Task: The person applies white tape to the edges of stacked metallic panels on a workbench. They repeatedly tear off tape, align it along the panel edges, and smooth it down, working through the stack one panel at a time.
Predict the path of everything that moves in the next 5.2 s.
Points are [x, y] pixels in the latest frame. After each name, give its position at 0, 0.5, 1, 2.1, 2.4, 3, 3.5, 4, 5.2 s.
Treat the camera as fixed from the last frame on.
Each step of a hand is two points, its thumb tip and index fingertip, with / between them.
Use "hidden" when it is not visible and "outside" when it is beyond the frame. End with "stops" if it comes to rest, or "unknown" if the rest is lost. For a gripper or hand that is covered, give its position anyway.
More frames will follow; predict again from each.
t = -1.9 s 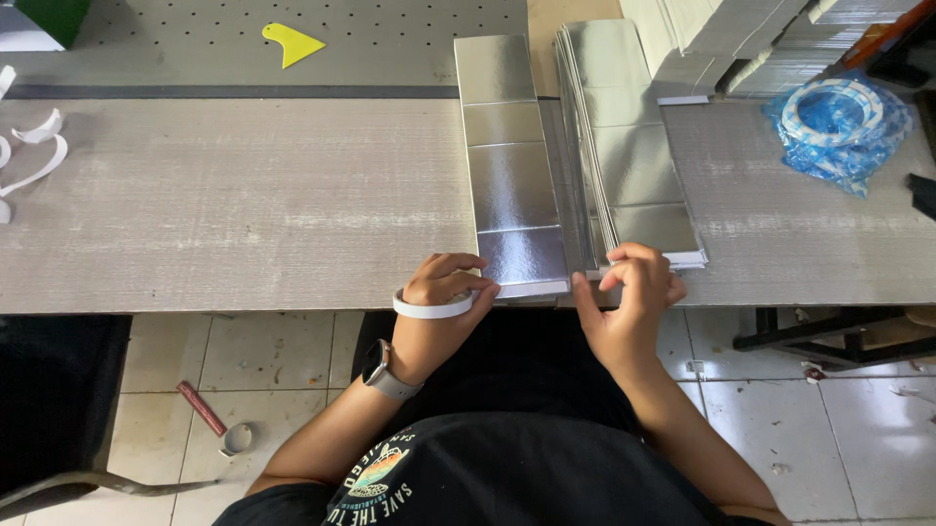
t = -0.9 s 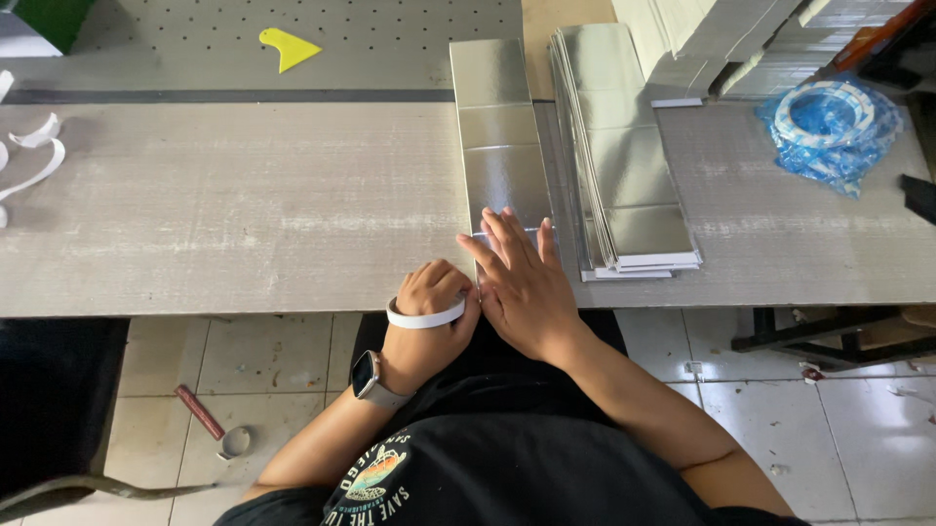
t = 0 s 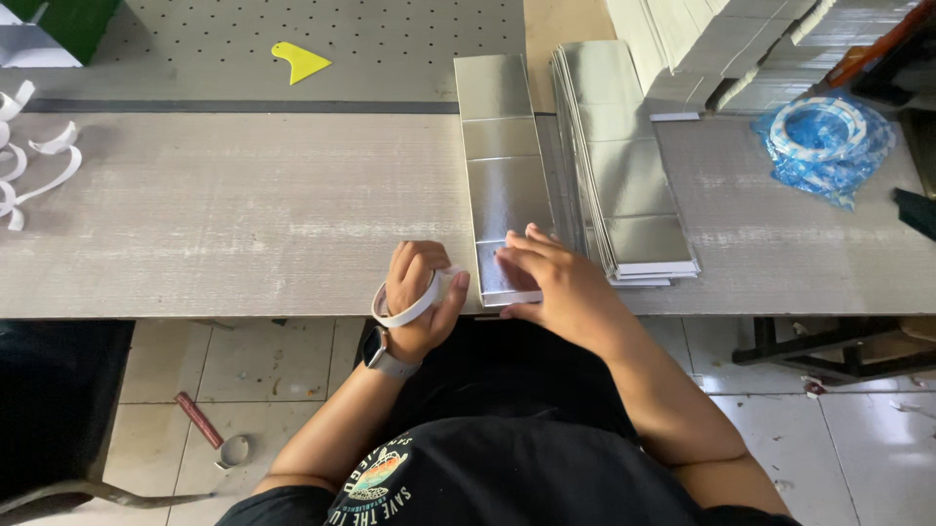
thin used-up white tape ring: [408, 300] [413, 297] [414, 298] [414, 306] [470, 315] [831, 220] [823, 228] stops
full white tape roll: [818, 129] [818, 129] [818, 129] [818, 129] [818, 129] [818, 129] [831, 127] [852, 125] [568, 321]
blue plastic wrapper: [818, 134] [818, 134] [818, 134] [818, 134] [818, 134] [818, 134] [835, 130] [848, 128] [557, 333]
silver creased panel: [505, 174] [505, 175] [515, 154] [623, 153] stops
left hand: [466, 272]/[447, 273] [475, 275]/[455, 269] [510, 307]/[467, 284] [443, 286]/[480, 270] [510, 323]/[537, 243] [487, 296]/[509, 279] [461, 263]/[482, 259] [462, 264]/[480, 261] [548, 351]/[532, 307]
right hand: [508, 322]/[499, 259] [508, 319]/[508, 262] [546, 255]/[539, 230] [621, 267]/[602, 253] [505, 346]/[502, 325] [804, 257]/[787, 232] [782, 177]/[822, 141] [861, 148]/[847, 143] [556, 298]/[566, 281]

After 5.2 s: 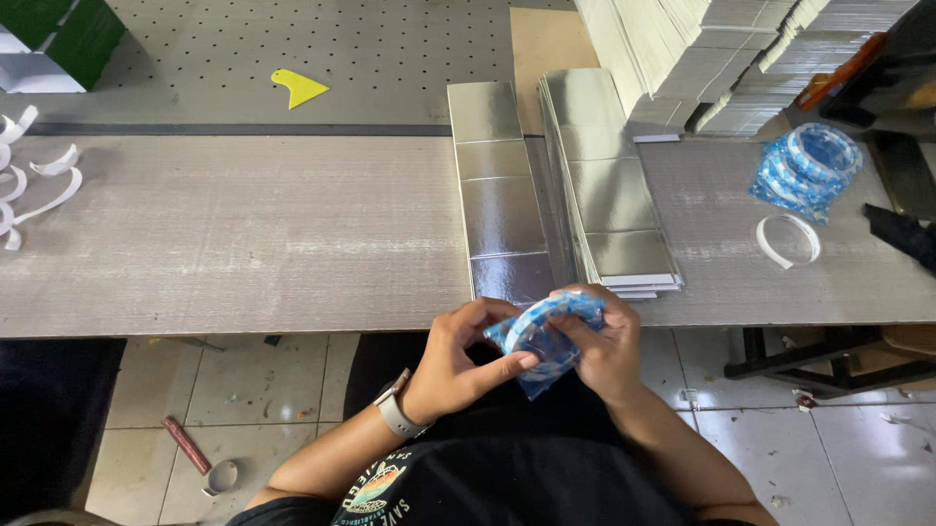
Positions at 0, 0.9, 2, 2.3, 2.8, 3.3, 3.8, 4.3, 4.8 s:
full white tape roll: [556, 327] [557, 336] [537, 333] [547, 344] [518, 325] [435, 271] [467, 282] [484, 287] [496, 287]
blue plastic wrapper: [546, 339] [549, 346] [551, 321] [562, 359] [526, 347] [694, 249] [843, 215] [828, 220] [828, 220]
left hand: [539, 361]/[523, 319] [522, 362]/[516, 341] [513, 347]/[513, 356] [510, 369]/[515, 362] [461, 354]/[481, 350] [378, 307]/[400, 305] [416, 315]/[438, 310] [479, 352]/[483, 332] [539, 339]/[534, 314]
right hand: [547, 311]/[556, 295] [577, 323]/[589, 304] [548, 360]/[538, 353] [577, 369]/[585, 313] [560, 345]/[572, 342] [725, 291]/[742, 300] [866, 237]/[889, 244] [861, 259]/[900, 237] [526, 330]/[545, 306]

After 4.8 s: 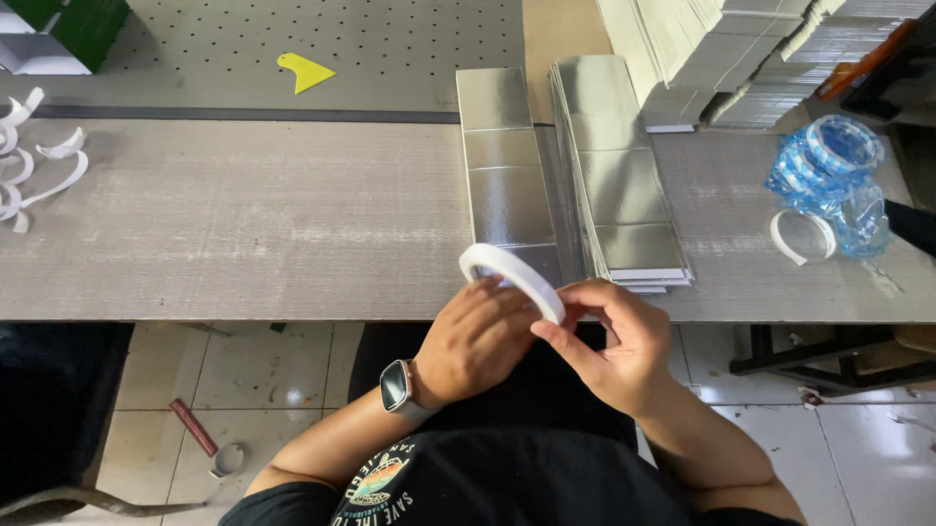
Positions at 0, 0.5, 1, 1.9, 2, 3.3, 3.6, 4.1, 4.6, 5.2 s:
full white tape roll: [512, 285] [458, 341] [463, 335] [420, 339] [406, 337] [411, 297] [410, 298] [421, 321] [425, 328] [428, 326]
silver creased panel: [506, 183] [506, 183] [506, 183] [506, 183] [506, 183] [566, 139] [524, 181] [501, 175] stops
left hand: [549, 335]/[545, 310] [531, 382]/[539, 278] [541, 373]/[552, 281] [498, 306]/[492, 313] [473, 292]/[474, 300] [449, 258]/[454, 264] [449, 259]/[455, 264] [489, 286]/[476, 293] [501, 287]/[489, 286] [498, 292]/[488, 297]
right hand: [535, 326]/[556, 301] [526, 335]/[516, 296] [517, 341]/[522, 301] [568, 291]/[572, 300] [566, 287]/[573, 291] [598, 280]/[659, 250] [520, 297]/[508, 299] [563, 267]/[558, 258] [555, 273]/[562, 297] [547, 277]/[563, 296]

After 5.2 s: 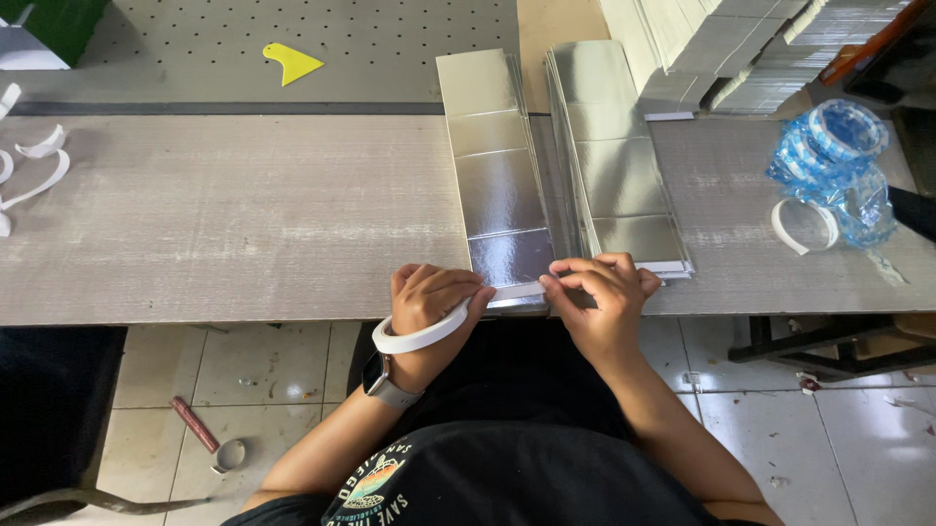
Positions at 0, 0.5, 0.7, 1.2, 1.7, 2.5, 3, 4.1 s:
full white tape roll: [421, 324] [421, 320] [422, 320] [422, 322] [422, 323] [417, 318] [415, 348] [400, 344]
silver creased panel: [494, 167] [494, 167] [494, 167] [494, 167] [494, 167] [494, 167] [494, 167] [619, 147]
left hand: [492, 288]/[482, 294] [489, 288]/[481, 294] [489, 288]/[482, 294] [490, 289]/[483, 295] [491, 288]/[482, 294] [482, 308]/[482, 297] [477, 297]/[461, 308] [488, 300]/[470, 297]
right hand: [542, 272]/[559, 291] [543, 274]/[558, 291] [543, 274]/[558, 291] [543, 274]/[558, 292] [543, 274]/[569, 292] [487, 288]/[454, 241] [484, 292]/[452, 240] [636, 257]/[607, 253]

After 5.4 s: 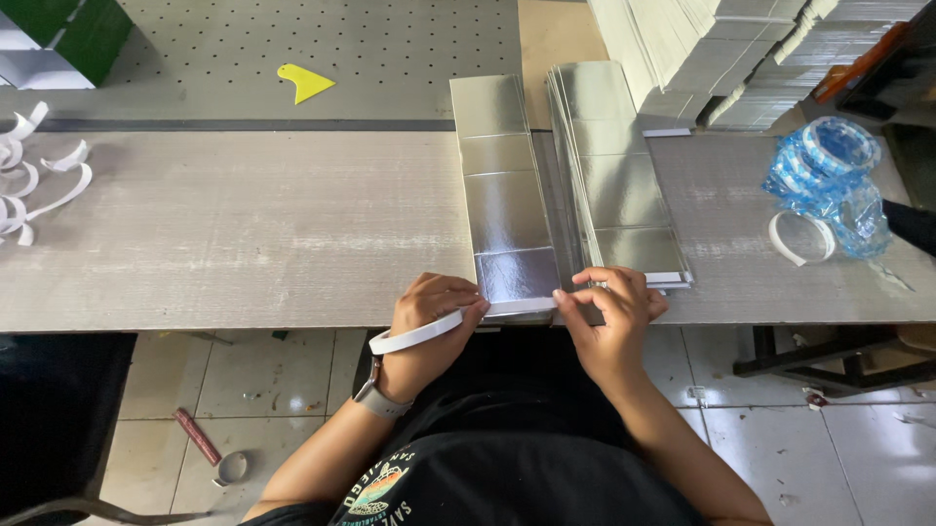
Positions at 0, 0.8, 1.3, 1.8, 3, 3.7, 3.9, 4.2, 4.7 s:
full white tape roll: [417, 333] [418, 333] [419, 335] [421, 335] [376, 372] [414, 366] [423, 368] [432, 362] [446, 351]
silver creased panel: [502, 188] [502, 188] [502, 188] [502, 188] [502, 188] [510, 180] [610, 156] [611, 170] [614, 170]
left hand: [490, 303]/[485, 304] [487, 307]/[483, 309] [487, 308]/[483, 311] [488, 308]/[482, 312] [446, 308]/[438, 317] [495, 326]/[480, 319] [505, 334]/[493, 326] [512, 332]/[505, 315] [531, 349]/[523, 299]
right hand: [556, 289]/[570, 308] [553, 293]/[567, 307] [553, 294]/[567, 306] [544, 298]/[559, 277] [490, 302]/[457, 255] [550, 267]/[537, 256] [614, 239]/[606, 250] [660, 280]/[629, 268] [540, 311]/[549, 316]

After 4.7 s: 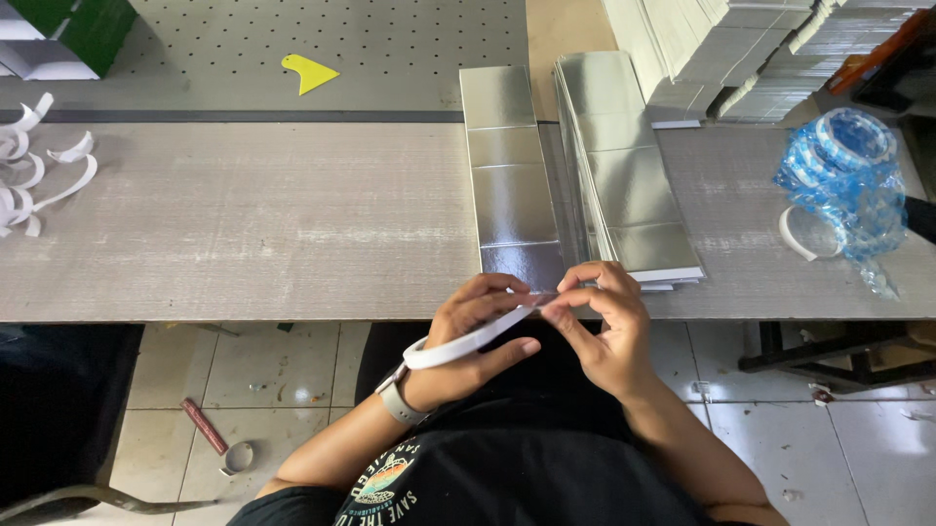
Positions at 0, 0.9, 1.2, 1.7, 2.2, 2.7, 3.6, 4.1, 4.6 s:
full white tape roll: [452, 345] [425, 328] [409, 331] [391, 326] [387, 325] [387, 325] [417, 328] [424, 322] [424, 322]
silver creased panel: [509, 180] [509, 180] [509, 180] [509, 180] [556, 157] [542, 143] [515, 176] stops
left hand: [538, 343]/[529, 293] [495, 299]/[490, 298] [483, 288]/[477, 298] [444, 279]/[451, 291] [437, 278]/[444, 290] [437, 278]/[444, 290] [492, 289]/[487, 295] [498, 287]/[489, 285] [491, 292]/[489, 294]
right hand: [547, 305]/[555, 311] [557, 289]/[574, 305] [568, 284]/[579, 293] [515, 313]/[522, 263] [579, 273]/[621, 219] [570, 286]/[608, 237] [584, 268]/[579, 257] [562, 277]/[577, 295] [555, 281]/[575, 298]

